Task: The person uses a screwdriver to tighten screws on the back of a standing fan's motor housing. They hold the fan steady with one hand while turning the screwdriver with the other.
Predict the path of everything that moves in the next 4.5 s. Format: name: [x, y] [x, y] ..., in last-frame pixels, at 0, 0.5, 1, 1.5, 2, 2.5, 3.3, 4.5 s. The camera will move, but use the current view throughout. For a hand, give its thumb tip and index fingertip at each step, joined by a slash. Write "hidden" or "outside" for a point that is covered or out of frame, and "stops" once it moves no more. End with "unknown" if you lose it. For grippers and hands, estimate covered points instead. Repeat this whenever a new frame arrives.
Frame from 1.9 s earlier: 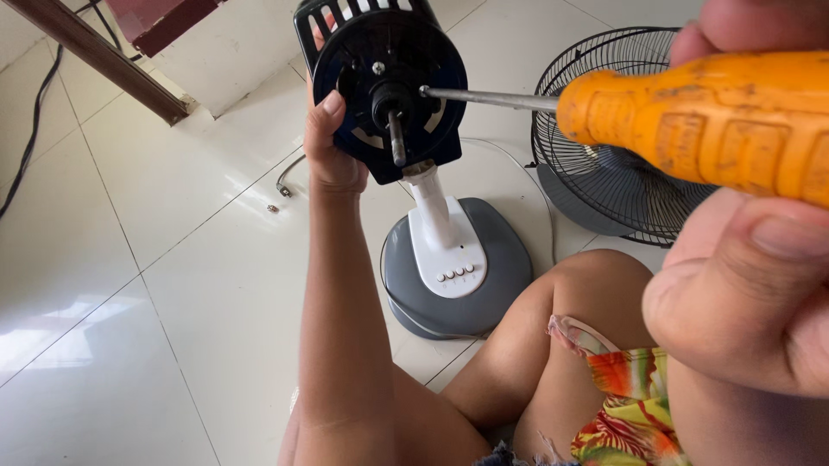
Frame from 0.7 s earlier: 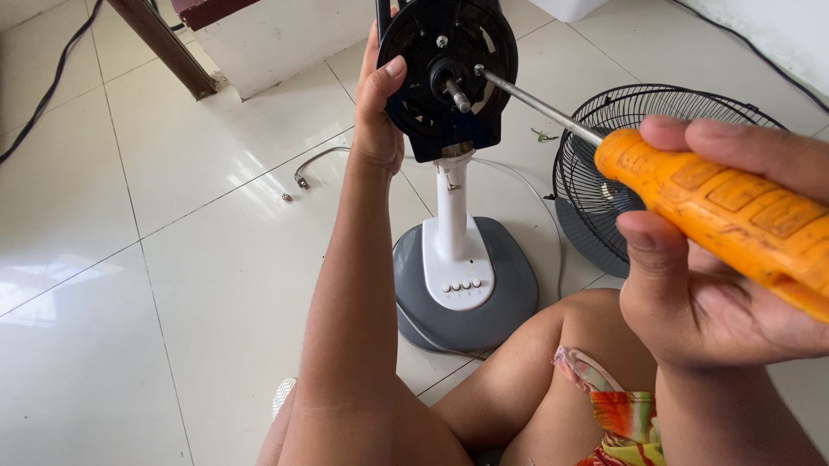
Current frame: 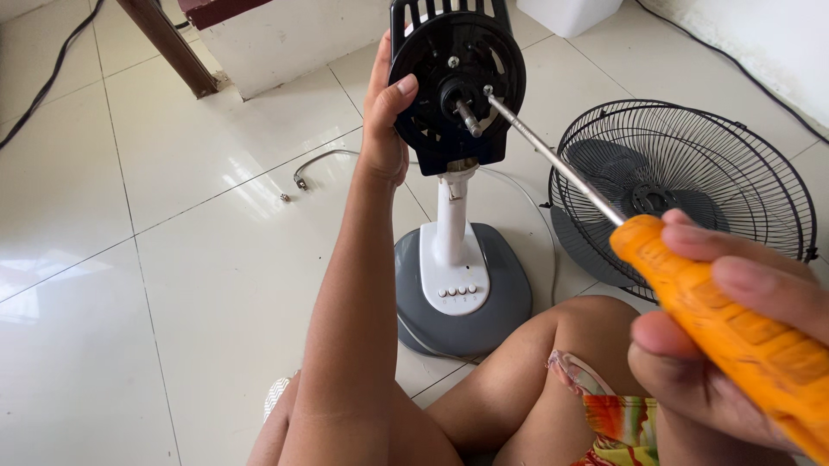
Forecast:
orange-handled screwdriver: [648, 249] [626, 179] [606, 158] [580, 49] outside [622, 52] [629, 89] [603, 199]
left hand: [412, 93]/[399, 25] [413, 94]/[402, 25] [414, 92]/[401, 24] [416, 95]/[392, 28] [414, 96]/[394, 29] [412, 96]/[394, 33] [444, 138]/[368, 55] [467, 172]/[390, 86]
right hand: [649, 306]/[742, 249] [631, 230]/[749, 166] [595, 209]/[717, 140] [592, 80]/[623, 22] outside outside [671, 142]/[790, 79] [659, 295]/[814, 333]

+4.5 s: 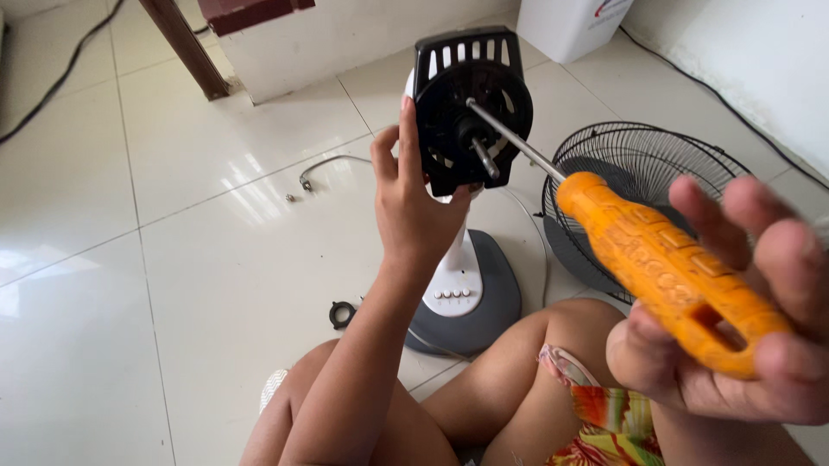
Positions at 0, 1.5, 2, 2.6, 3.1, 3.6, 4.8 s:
orange-handled screwdriver: [596, 207] [633, 220] [596, 240] [623, 202] [626, 182] [645, 174] [650, 160]
left hand: [469, 183]/[403, 100] [436, 147]/[408, 97] [439, 149]/[406, 100] [438, 143]/[410, 93] [428, 144]/[405, 86] [434, 143]/[405, 86] [452, 151]/[419, 85]
right hand: [644, 294]/[770, 319] [692, 307]/outside [623, 335]/[734, 402] [712, 298]/outside [714, 269]/[773, 212] [773, 273]/[767, 212] [736, 337]/[753, 264]

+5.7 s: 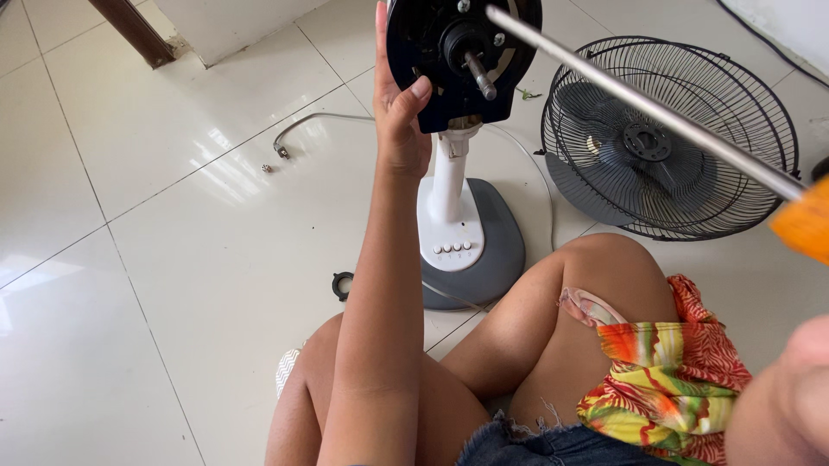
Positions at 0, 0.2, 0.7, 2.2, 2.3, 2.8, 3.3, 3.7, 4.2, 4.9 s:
orange-handled screwdriver: [790, 201] [786, 232] [620, 323] [568, 334] [569, 333] [585, 325] [588, 253] [580, 237] [564, 239] [572, 234]
small silver screw: hidden hidden hidden [438, 197] [446, 202] [463, 185] [486, 89] [469, 81] [468, 76] [459, 86]
left hand: [427, 92]/[386, 7] [428, 95]/[389, 5] [378, 143]/[349, 101] [426, 192]/[445, 188] [432, 194]/[452, 192] [454, 176]/[473, 187] [479, 97]/[509, 87] [464, 91]/[487, 92] [465, 85]/[487, 84] [390, 121]/[369, 108]
right hand: [755, 365]/[814, 301] [805, 323]/outside [683, 370]/[617, 346] [583, 374]/[580, 331] [583, 374]/[579, 330] [598, 368]/[603, 328] [599, 296]/[578, 274] [593, 279]/[582, 236] [605, 281]/[563, 255] [641, 256]/[550, 266]

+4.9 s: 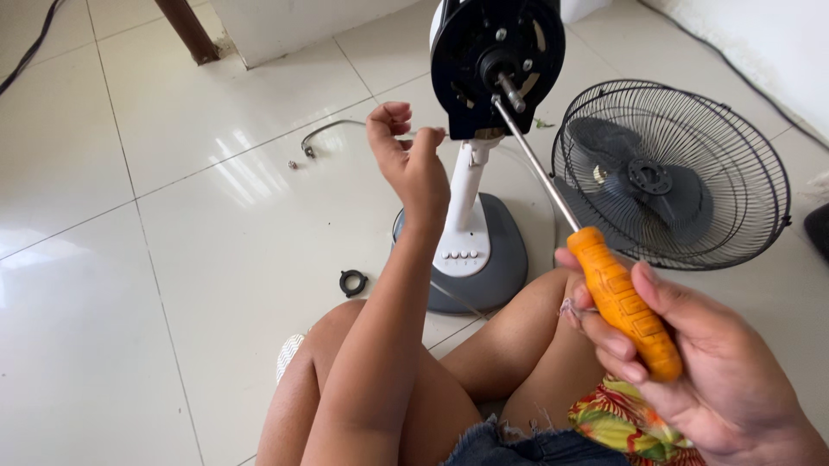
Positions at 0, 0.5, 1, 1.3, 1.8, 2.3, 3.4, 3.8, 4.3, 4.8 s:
orange-handled screwdriver: [583, 239] [552, 239] [537, 250] [580, 258] [664, 251] [704, 234] [757, 182] [741, 189] [738, 198] [773, 172]
standing fan with black and white motor housing: [482, 116] [482, 116] [482, 116] [489, 120] [517, 119] [524, 119] [535, 115] stops
small silver screw: [496, 100] [492, 97] [495, 97] [501, 107] [539, 106] [545, 104] [551, 100] [550, 95] [557, 91] [550, 98]
left hand: [425, 128]/[407, 114] [514, 158]/[543, 160] [444, 115]/[407, 95] [457, 121]/[425, 29] [488, 119]/[437, 25] [487, 123]/[436, 27] [499, 119]/[443, 23] [507, 111]/[450, 25] [497, 110]/[443, 29] [505, 113]/[446, 22]
right hand: [643, 262]/[560, 268] [615, 272]/[556, 268] [593, 308]/[536, 284] [627, 326]/[566, 295] [694, 304]/[707, 257] [780, 250]/[736, 241] [796, 210]/[826, 169] [782, 203]/[818, 183] [782, 233]/[780, 235] [814, 225]/outside

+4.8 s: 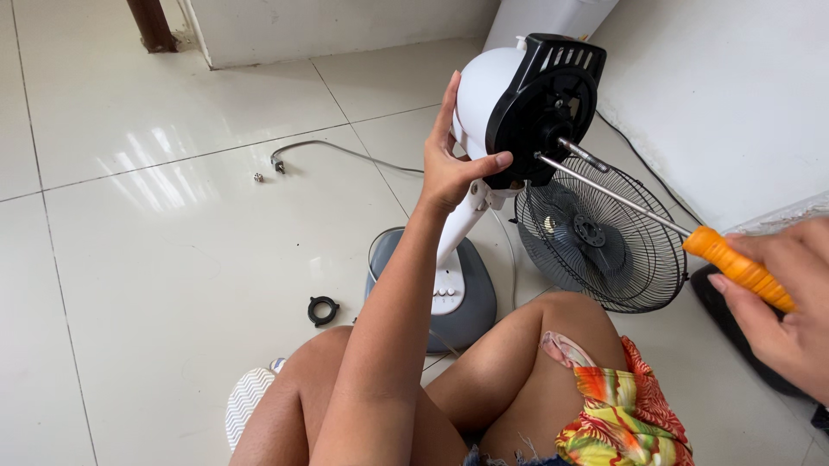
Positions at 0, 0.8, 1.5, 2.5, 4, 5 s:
orange-handled screwdriver: [697, 241] [687, 240] [656, 261] [516, 390] [516, 362] [509, 363]
standing fan with black and white motor housing: [509, 168] [504, 166] [499, 166] [474, 170] stops
left hand: [506, 160]/[459, 71] [499, 158]/[453, 74] [495, 158]/[448, 72] [332, 328]/[323, 312] [443, 183]/[455, 191] [448, 184]/[462, 192]
right hand: [722, 282]/[737, 245] [724, 269]/[727, 246] [724, 258]/[669, 292] [560, 412]/[535, 394] [532, 402]/[531, 357] [545, 394]/[514, 359]

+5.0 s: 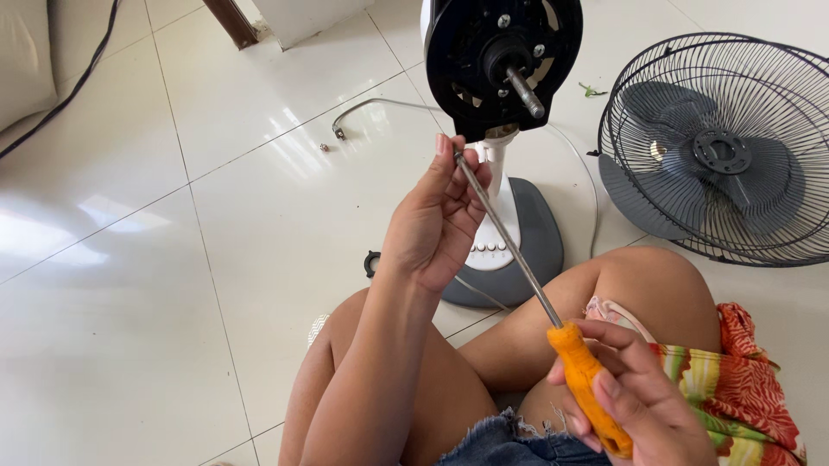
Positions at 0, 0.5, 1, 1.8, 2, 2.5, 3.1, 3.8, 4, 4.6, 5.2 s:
orange-handled screwdriver: [562, 335] [522, 275] [511, 277] [508, 260] [516, 271] [595, 278] [760, 239] outside outside [777, 124] [709, 164]
standing fan with black and white motor housing: [495, 110] [495, 110] [495, 110] [495, 110] [496, 116] [504, 117] [526, 111] [540, 103] [541, 105] [545, 101] [544, 99]
small silver screw: [457, 153] [472, 72] [474, 71] [466, 66] [468, 81] [489, 90] [543, 75] [534, 66] [536, 69] [514, 76] [499, 80]
left hand: [437, 142]/[460, 147] [461, 82]/[481, 81] [463, 79]/[479, 84] [401, 88]/[359, 42] [435, 94]/outside [476, 87]/outside [509, 88]/[440, 3] [486, 72]/outside [488, 71]/outside [498, 70]/outside [513, 83]/outside
right hand: [603, 376]/[575, 330] [548, 319]/[527, 276] [534, 323]/[516, 277] [555, 303]/[508, 264] [565, 307]/[512, 273] [679, 305]/[596, 282] [822, 342]/[815, 238] outside/[805, 129] [820, 222]/[805, 137] [805, 201]/outside [756, 266]/[750, 169]

